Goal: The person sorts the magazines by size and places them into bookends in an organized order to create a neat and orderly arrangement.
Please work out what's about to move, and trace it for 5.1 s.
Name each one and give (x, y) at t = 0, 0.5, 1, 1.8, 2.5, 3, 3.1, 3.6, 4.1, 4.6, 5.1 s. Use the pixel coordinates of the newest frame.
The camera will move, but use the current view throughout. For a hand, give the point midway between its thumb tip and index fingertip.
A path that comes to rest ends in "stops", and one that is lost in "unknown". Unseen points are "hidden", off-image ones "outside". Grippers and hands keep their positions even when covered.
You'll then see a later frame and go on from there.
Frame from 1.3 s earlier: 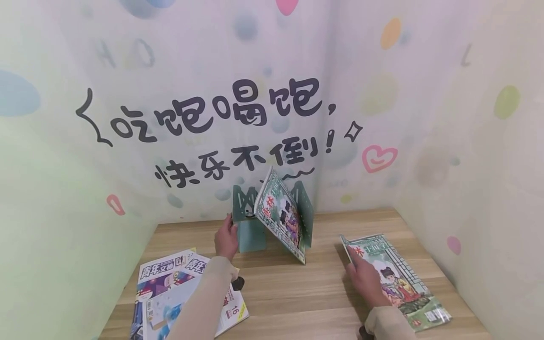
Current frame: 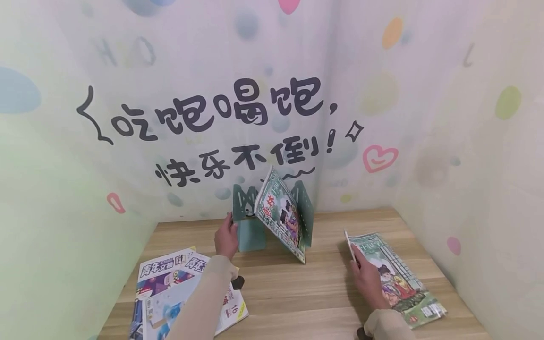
green illustrated magazine: (392, 280) (383, 273) (378, 267) (359, 258) (343, 251) (340, 249) (339, 249) (335, 245) (325, 244) (322, 245) (314, 245)
right hand: (352, 252) (349, 247) (349, 246) (346, 241) (343, 237) (342, 234) (342, 233) (339, 231) (334, 232) (329, 235) (322, 236)

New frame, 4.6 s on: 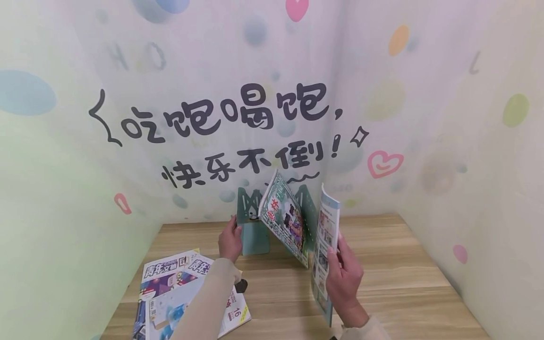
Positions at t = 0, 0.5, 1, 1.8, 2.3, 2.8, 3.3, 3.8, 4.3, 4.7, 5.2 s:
green illustrated magazine: (326, 249) (318, 248) (315, 246) (311, 237) (307, 236) (306, 236) (309, 237) (308, 236) (308, 231) (307, 229) (305, 220)
right hand: (333, 239) (326, 239) (321, 238) (316, 234) (314, 234) (316, 235) (317, 234) (314, 232) (313, 225) (312, 223) (310, 216)

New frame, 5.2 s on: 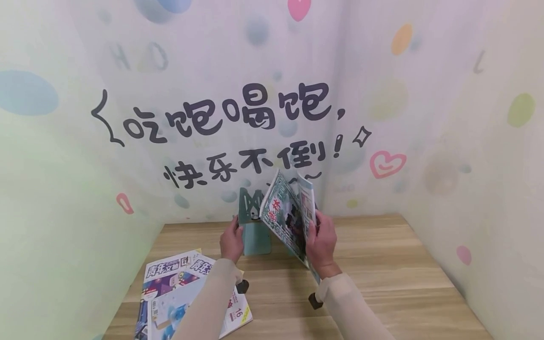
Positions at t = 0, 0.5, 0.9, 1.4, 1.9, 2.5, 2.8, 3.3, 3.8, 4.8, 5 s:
right hand: (312, 216) (311, 219) (312, 222) (315, 225) (316, 225) (320, 220) (321, 221) (322, 219) (317, 223) (314, 231) (314, 231)

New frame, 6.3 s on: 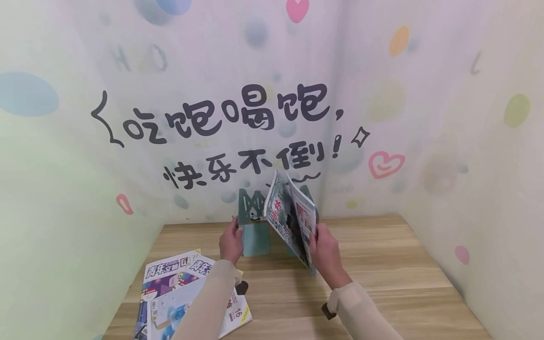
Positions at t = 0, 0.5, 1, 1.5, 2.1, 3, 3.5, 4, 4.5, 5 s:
green illustrated magazine: (303, 221) (301, 218) (299, 218) (293, 220) (291, 215) (290, 214) (294, 219) stops
right hand: (311, 231) (309, 228) (307, 228) (301, 231) (293, 235) (294, 237) (309, 221) (312, 213) stops

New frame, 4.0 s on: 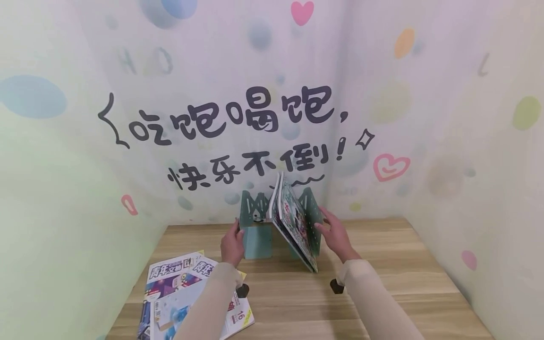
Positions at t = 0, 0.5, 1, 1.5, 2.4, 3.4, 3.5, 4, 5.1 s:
white magazine with red title: (190, 312) (190, 312) (190, 312) (190, 312) (190, 312) (190, 312) (190, 312) (190, 312) (215, 307)
left hand: (239, 223) (239, 223) (240, 223) (240, 223) (244, 224) (235, 250) (233, 254) (224, 266) (222, 280)

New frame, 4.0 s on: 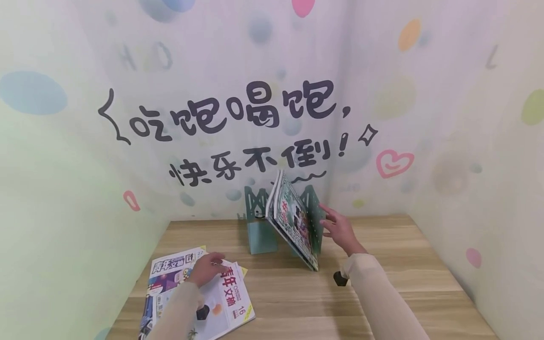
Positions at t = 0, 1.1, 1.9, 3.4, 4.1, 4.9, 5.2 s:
white magazine with red title: (207, 306) (207, 306) (205, 306) (208, 310) (220, 312) (230, 313) (232, 310)
left hand: (225, 263) (222, 276) (223, 277) (223, 278) (228, 266) (236, 259) (237, 254)

